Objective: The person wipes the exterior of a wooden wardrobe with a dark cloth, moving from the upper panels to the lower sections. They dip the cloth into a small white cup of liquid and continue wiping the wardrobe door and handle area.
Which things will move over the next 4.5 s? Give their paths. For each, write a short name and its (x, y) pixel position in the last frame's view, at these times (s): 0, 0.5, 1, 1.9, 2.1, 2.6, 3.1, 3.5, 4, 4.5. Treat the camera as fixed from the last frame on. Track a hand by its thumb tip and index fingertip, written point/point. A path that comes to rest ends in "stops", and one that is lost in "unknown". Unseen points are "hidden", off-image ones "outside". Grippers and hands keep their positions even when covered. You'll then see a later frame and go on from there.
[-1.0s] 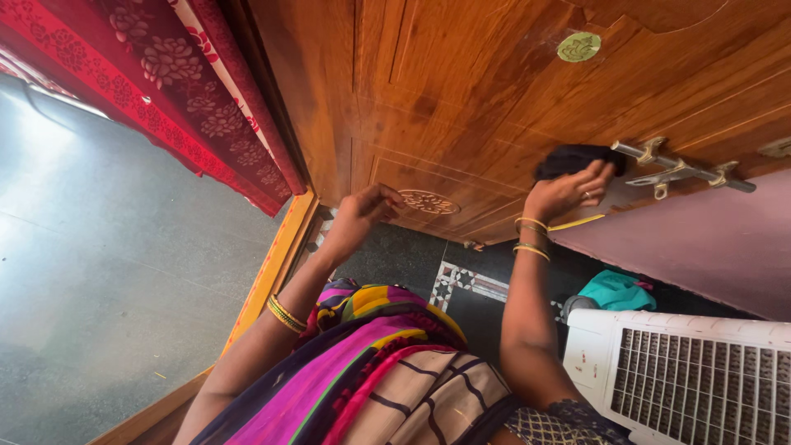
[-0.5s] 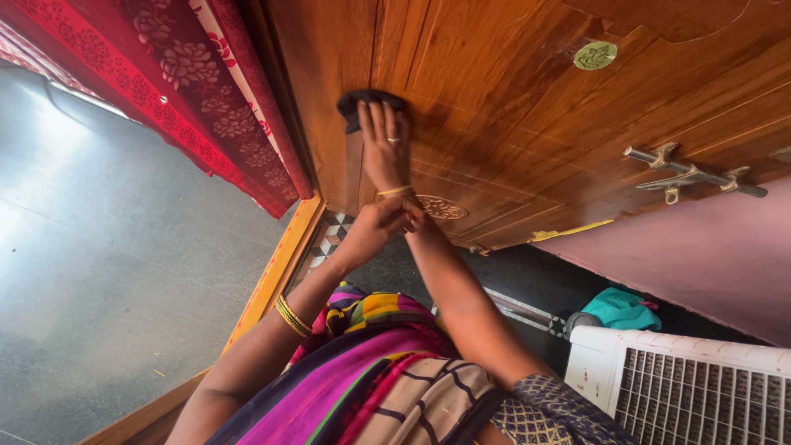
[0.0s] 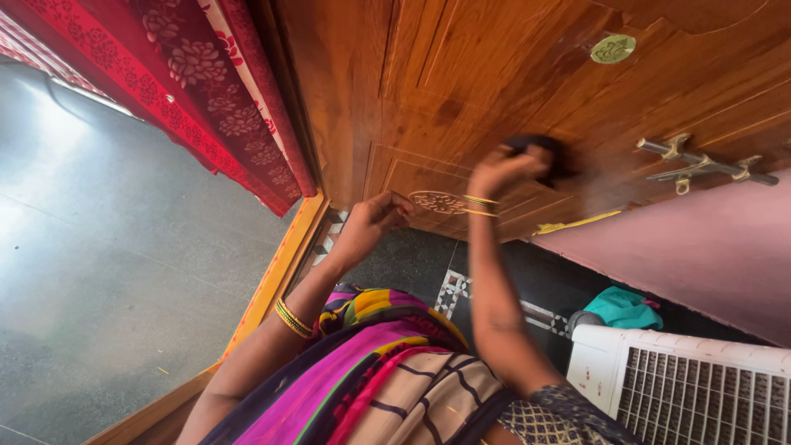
dark cloth: (541, 157) (567, 140) (370, 105) (349, 116) (350, 37) (342, 129) (295, 20) (367, 72) (498, 150) (528, 146)
left hand: (403, 210)/(410, 210) (407, 216)/(414, 215) (426, 219)/(435, 218) (359, 205)/(366, 204) (336, 206)/(343, 203) (330, 211)/(336, 209) (347, 193)/(356, 195) (340, 197)/(349, 198) (362, 205)/(370, 204) (414, 202)/(421, 203)
right hand: (523, 149)/(524, 145) (537, 147)/(560, 133) (378, 132)/(367, 110) (349, 132)/(339, 117) (347, 58)/(340, 40) (344, 143)/(341, 139) (298, 50)/(283, 29) (375, 103)/(370, 95) (470, 124)/(505, 138) (524, 152)/(537, 143)

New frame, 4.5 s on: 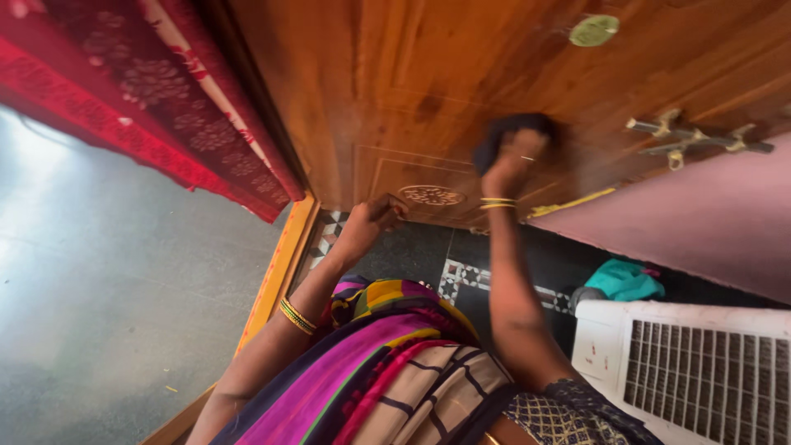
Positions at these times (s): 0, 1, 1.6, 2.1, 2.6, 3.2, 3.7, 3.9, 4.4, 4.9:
dark cloth: (512, 136) (602, 170) (719, 156) (684, 158) (648, 160) (647, 172) (606, 172) (541, 151) (603, 180) (480, 175)
metal door bolt with hasp: (670, 147) (670, 147) (692, 163) (745, 108) stops
left hand: (397, 208)/(405, 208) (599, 196)/(611, 168) (695, 171)/(685, 180) (718, 136)/(734, 122) (643, 168)/(650, 169) (632, 196)/(636, 200) (592, 222)/(603, 222) (579, 225)/(591, 227) (519, 237)/(529, 236) (465, 241)/(476, 238)
right hand: (508, 142)/(521, 132) (562, 176)/(593, 165) (665, 164)/(684, 152) (588, 161)/(620, 144) (593, 160)/(587, 155) (633, 185)/(676, 168) (593, 171)/(619, 169) (536, 162)/(560, 151) (585, 166)/(604, 173) (487, 158)/(499, 155)

